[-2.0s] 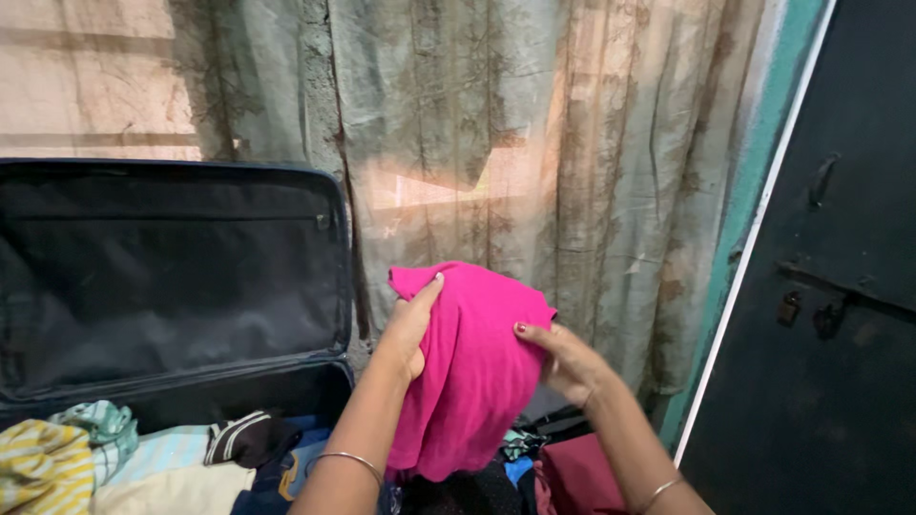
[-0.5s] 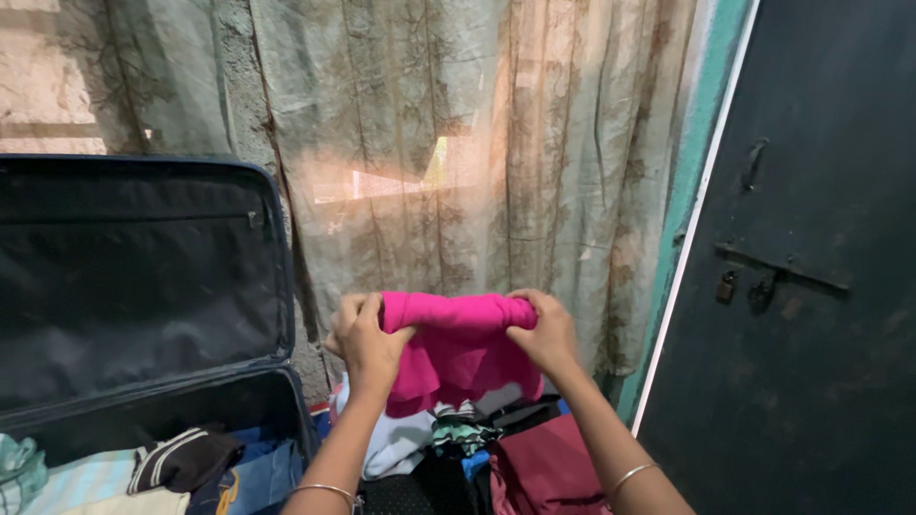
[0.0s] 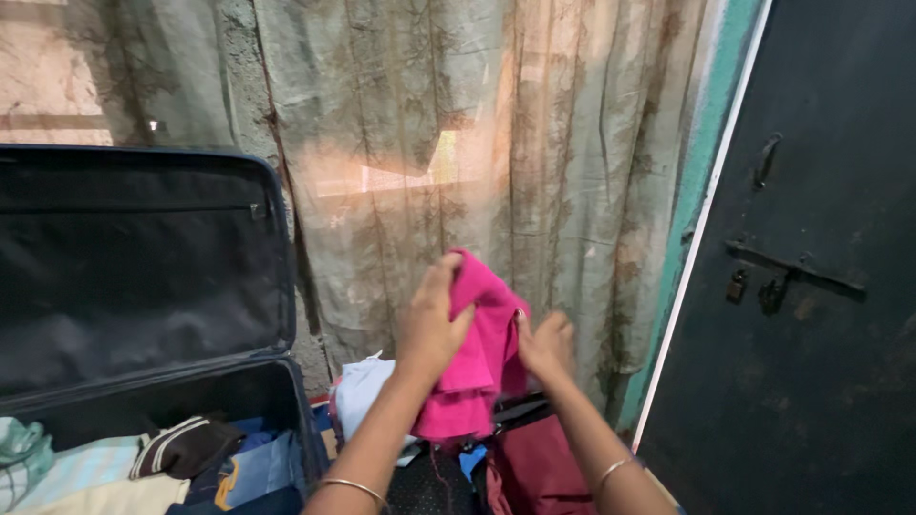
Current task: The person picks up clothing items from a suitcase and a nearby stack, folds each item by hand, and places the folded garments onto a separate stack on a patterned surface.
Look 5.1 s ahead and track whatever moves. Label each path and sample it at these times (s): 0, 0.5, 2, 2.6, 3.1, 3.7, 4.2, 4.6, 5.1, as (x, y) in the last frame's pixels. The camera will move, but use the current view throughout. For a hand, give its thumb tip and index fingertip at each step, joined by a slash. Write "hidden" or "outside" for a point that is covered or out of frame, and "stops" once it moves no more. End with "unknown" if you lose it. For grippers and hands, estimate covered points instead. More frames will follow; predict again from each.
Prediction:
bright pink garment: (479, 343) (520, 342) (483, 354) (431, 348) (392, 396) (386, 405) stops
left hand: (471, 306)/(457, 261) (511, 345)/(509, 329) (457, 328)/(480, 340) (408, 323)/(424, 321) (369, 370)/(335, 371) (379, 387)/(365, 368) (382, 391)/(370, 373) (387, 391)/(370, 370) (353, 356)/(351, 360)
right hand: (521, 312)/(557, 301) (521, 326)/(506, 325) (493, 324)/(483, 322) (455, 362)/(444, 345) (406, 373)/(408, 365) (384, 384)/(382, 370) (391, 383)/(392, 368) (394, 381)/(395, 364) (385, 351)/(379, 354)

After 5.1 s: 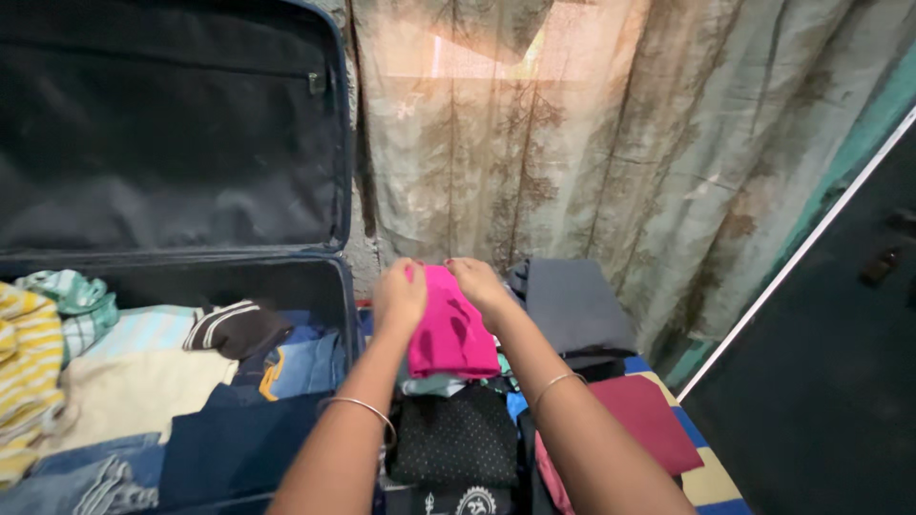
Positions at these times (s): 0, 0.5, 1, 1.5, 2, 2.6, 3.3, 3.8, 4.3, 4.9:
cream garment with bear patch: (136, 393) (136, 393) (136, 393) (130, 403) (107, 374) (199, 344) (203, 204) (293, 311) (259, 337) (277, 319)
left hand: (418, 261)/(415, 265) (297, 285)/(293, 291) (187, 371)/(189, 367) (198, 390)/(190, 370) (172, 334)/(163, 325) (148, 273)/(178, 272) (322, 325)/(307, 270) (179, 175)/(218, 181) (200, 111)/(265, 155) (233, 180)/(270, 199)
right hand: (452, 262)/(444, 263) (344, 267)/(336, 278) (239, 342)/(234, 350) (218, 385)/(256, 383) (230, 300)/(241, 321) (188, 262)/(230, 252) outside (266, 119)/(261, 158) (236, 213)/(268, 184) (381, 153)/(367, 166)

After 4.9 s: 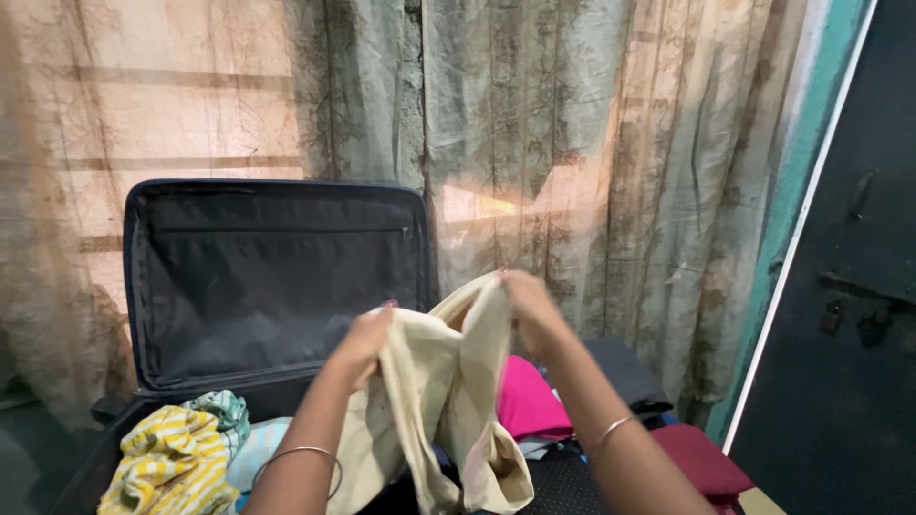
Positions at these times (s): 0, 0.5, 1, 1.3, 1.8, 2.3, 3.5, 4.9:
cream garment with bear patch: (441, 393) (460, 338) (458, 345) (414, 335) (434, 384) (431, 407) (399, 397) (372, 400)
left hand: (391, 307)/(407, 318) (280, 295)/(298, 290) (333, 194)/(371, 196) (339, 218)/(361, 243) (379, 403)/(355, 380) (412, 351)/(428, 332) (327, 367)/(295, 352) (280, 283)/(289, 289)
right hand: (497, 276)/(483, 285) (604, 252)/(586, 255) (462, 388)/(462, 333) (432, 367)/(456, 314) (452, 295)/(452, 283) (415, 325)/(416, 295) (481, 295)/(468, 288) (402, 356)/(388, 321)

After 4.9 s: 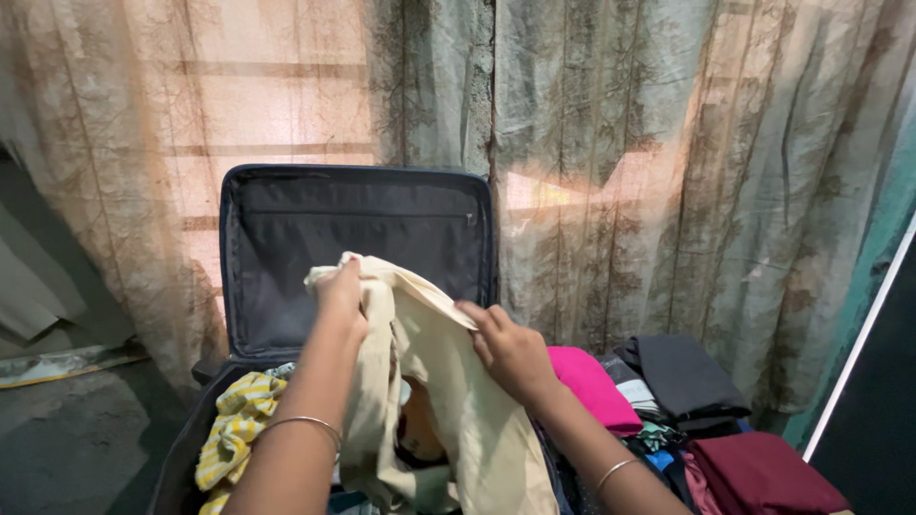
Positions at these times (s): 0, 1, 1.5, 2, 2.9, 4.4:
cream garment with bear patch: (444, 379) (409, 361) (424, 329) (435, 384) (420, 366) (354, 418)
left hand: (359, 261)/(367, 267) (340, 250)/(351, 247) (328, 241)/(343, 243) (379, 327)/(345, 351) (386, 328)/(382, 322) (329, 319)/(341, 317)
right hand: (474, 339)/(463, 304) (448, 350)/(452, 333) (501, 278)/(497, 264) (467, 288)/(464, 286) (527, 307)/(526, 286) (386, 381)/(374, 387)

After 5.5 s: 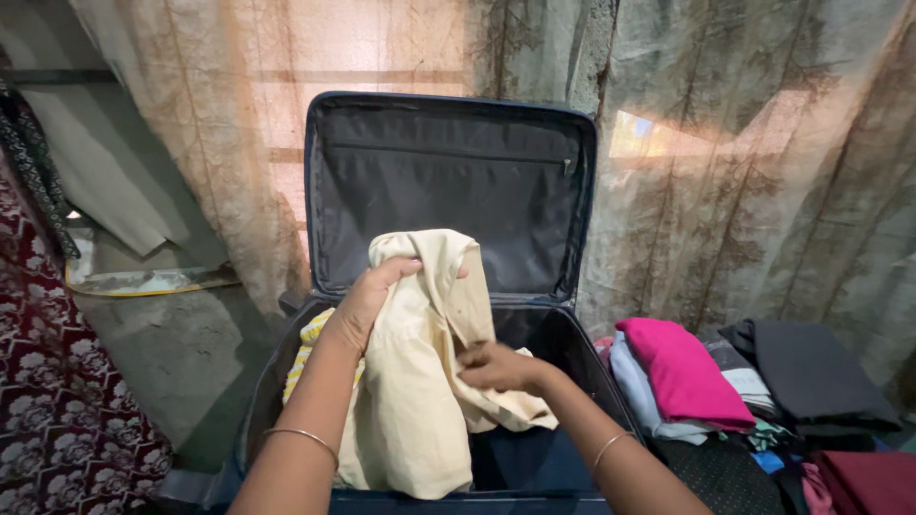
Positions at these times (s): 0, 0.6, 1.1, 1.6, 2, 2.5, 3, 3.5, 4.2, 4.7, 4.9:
cream garment with bear patch: (418, 365) (432, 360) (433, 352) (413, 373) (415, 369) (461, 357) (469, 358) (489, 381) (481, 382) (485, 297) (502, 317)
left hand: (416, 262)/(452, 260) (447, 240)/(441, 234) (404, 229)/(402, 233) (324, 242)/(370, 251) (357, 236)/(393, 246) (456, 309)/(458, 276) (460, 280)/(429, 274) (508, 315)/(507, 298) (490, 311)/(481, 295) (422, 244)/(403, 230) (423, 263)/(407, 251)
right hand: (454, 387)/(461, 394) (466, 323)/(466, 303) (503, 315)/(492, 299) (442, 363)/(434, 364) (450, 351)/(462, 352) (520, 292)/(504, 301) (529, 304)/(538, 313) (518, 300)/(510, 291) (528, 332)/(523, 309) (627, 283)/(627, 269) (635, 292)/(631, 279)

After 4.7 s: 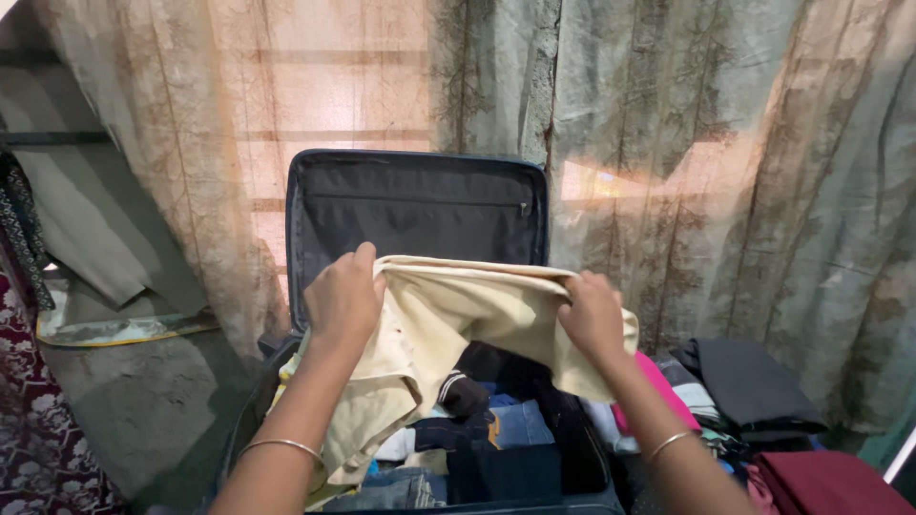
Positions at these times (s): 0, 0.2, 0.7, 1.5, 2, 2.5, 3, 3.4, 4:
cream garment with bear patch: (444, 322) (460, 340) (494, 389) (484, 390) (547, 356) (554, 314) (548, 288) (549, 231) (517, 239)
left hand: (384, 275)/(367, 264) (386, 293)/(371, 283) (470, 324)/(454, 312) (408, 277)/(411, 275) (500, 265)/(480, 259) (464, 217)/(519, 231) (477, 205)/(495, 193) (464, 139)/(468, 118) (451, 117)/(469, 105)
right hand: (569, 304)/(568, 291) (577, 311)/(573, 300) (582, 376)/(589, 366) (481, 372)/(474, 359) (560, 314)/(545, 298) (573, 282)/(571, 258) (585, 255)/(576, 246) (579, 185)/(599, 183) (580, 193)/(603, 191)

